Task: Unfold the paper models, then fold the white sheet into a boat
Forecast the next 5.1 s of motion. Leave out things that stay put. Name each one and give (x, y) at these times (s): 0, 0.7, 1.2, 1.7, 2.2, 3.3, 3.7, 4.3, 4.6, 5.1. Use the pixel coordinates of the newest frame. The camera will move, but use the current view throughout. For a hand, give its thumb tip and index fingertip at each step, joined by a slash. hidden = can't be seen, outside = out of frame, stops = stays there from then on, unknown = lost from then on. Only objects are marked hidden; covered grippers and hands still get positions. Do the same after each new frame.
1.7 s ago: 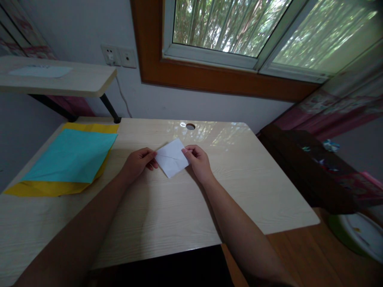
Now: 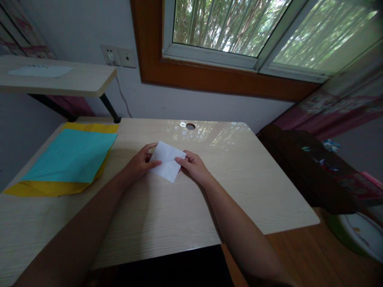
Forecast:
folded white paper: (168, 161) (167, 161) (166, 161) (170, 155) (170, 150) (170, 154) (168, 159) (162, 162) (160, 159) (159, 153)
left hand: (163, 162)/(159, 145) (162, 163)/(159, 143) (162, 162)/(155, 139) (159, 160)/(153, 143) (160, 159)/(156, 145) (155, 151)/(158, 151) (158, 155)/(159, 153) (153, 155)/(155, 151) (147, 152)/(150, 147) (142, 147)/(142, 142)

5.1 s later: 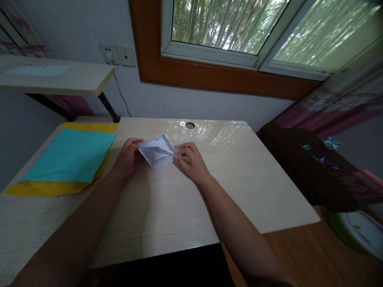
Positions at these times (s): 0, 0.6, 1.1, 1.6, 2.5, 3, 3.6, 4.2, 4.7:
folded white paper: (158, 152) (159, 147) (160, 146) (162, 150) (166, 157) (165, 156) (165, 155) stops
left hand: (141, 147)/(141, 141) (139, 145)/(140, 140) (140, 145)/(141, 141) (145, 144)/(146, 141) (157, 154)/(157, 155) (155, 152)/(154, 141) (150, 147)/(155, 149) (158, 155)/(156, 149) (159, 157)/(156, 150)
right hand: (177, 158)/(178, 156) (183, 154)/(182, 151) (183, 154)/(182, 151) (181, 155)/(181, 149) (180, 153)/(180, 151) (181, 153)/(180, 150) (181, 152)/(180, 152) (180, 152)/(180, 156) (181, 151)/(182, 153)

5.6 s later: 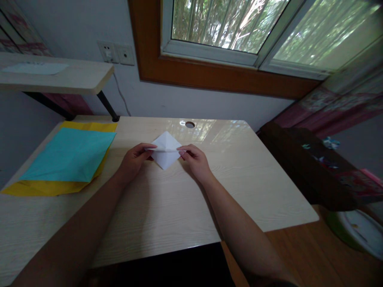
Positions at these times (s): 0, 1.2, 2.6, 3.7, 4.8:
folded white paper: (165, 151) (165, 151) (161, 160) (167, 153) (168, 150)
left hand: (154, 151)/(155, 148) (157, 153)/(154, 139) (147, 146)/(155, 147) (168, 159)/(163, 154) (152, 150)/(149, 158)
right hand: (181, 152)/(178, 151) (178, 154)/(178, 149) (171, 164)/(170, 157) (176, 156)/(171, 154) (185, 151)/(182, 148)

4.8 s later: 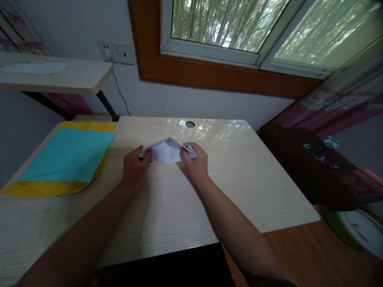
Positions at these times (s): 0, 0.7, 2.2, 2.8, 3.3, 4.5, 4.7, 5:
folded white paper: (168, 150) (168, 138) (165, 142) (165, 140) (167, 148) (168, 149) (167, 149) (163, 152)
left hand: (152, 150)/(149, 158) (144, 145)/(148, 141) (147, 143)/(147, 137) (148, 144)/(149, 143) (157, 148)/(155, 148) (164, 163)/(165, 154) (162, 166)/(163, 150) (164, 167)/(156, 138)
right hand: (185, 151)/(182, 148) (189, 149)/(185, 139) (189, 144)/(186, 140) (183, 148)/(181, 145) (175, 155)/(170, 150) (172, 158)/(173, 150) (171, 159)/(172, 152) (169, 161)/(168, 155)

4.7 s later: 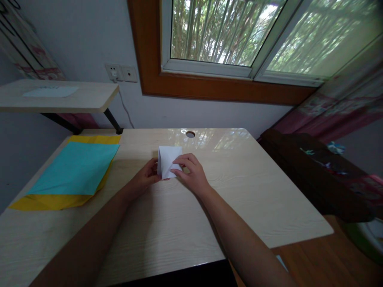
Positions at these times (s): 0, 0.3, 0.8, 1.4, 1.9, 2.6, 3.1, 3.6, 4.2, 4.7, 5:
folded white paper: (169, 161) (165, 164) (162, 159) (168, 161) (165, 156) (166, 160) (165, 158) (167, 161) (171, 166) stops
left hand: (164, 178)/(165, 161) (166, 178)/(158, 150) (162, 170)/(150, 147) (162, 169)/(160, 157) (157, 166)/(159, 160) (161, 167)/(157, 150) (162, 167)/(152, 147) (162, 165)/(161, 161) (163, 165)/(161, 159) (160, 164)/(161, 156) (160, 163)/(162, 155)
right hand: (172, 170)/(173, 163) (170, 173)/(169, 166) (169, 177)/(165, 163) (182, 166)/(172, 163) (182, 161)/(180, 158) (185, 160)/(180, 158) (175, 167)/(178, 155) (178, 162)/(181, 167) (182, 159)/(180, 163) (181, 160)/(180, 167) (181, 160)/(181, 167)

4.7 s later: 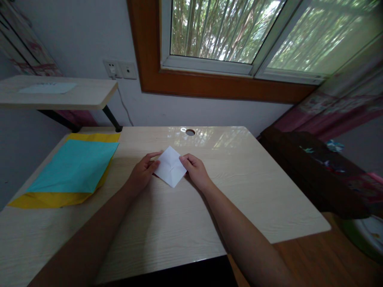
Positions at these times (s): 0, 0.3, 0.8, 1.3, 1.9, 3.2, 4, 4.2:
folded white paper: (171, 167) (171, 167) (173, 164) (173, 163) (166, 158) (166, 164) (166, 169) (166, 169)
left hand: (160, 161)/(161, 154) (159, 161)/(162, 153) (162, 168)/(167, 158) (165, 173)/(169, 165) (158, 159)/(158, 165) (158, 161)/(155, 151) (164, 167)/(162, 161) (163, 164)/(161, 163)
right hand: (181, 158)/(180, 165) (181, 158)/(181, 165) (184, 156)/(182, 163) (183, 156)/(182, 161) (183, 159)/(179, 157) (178, 161)/(182, 161) (175, 166)/(176, 165) (175, 165)/(176, 166)

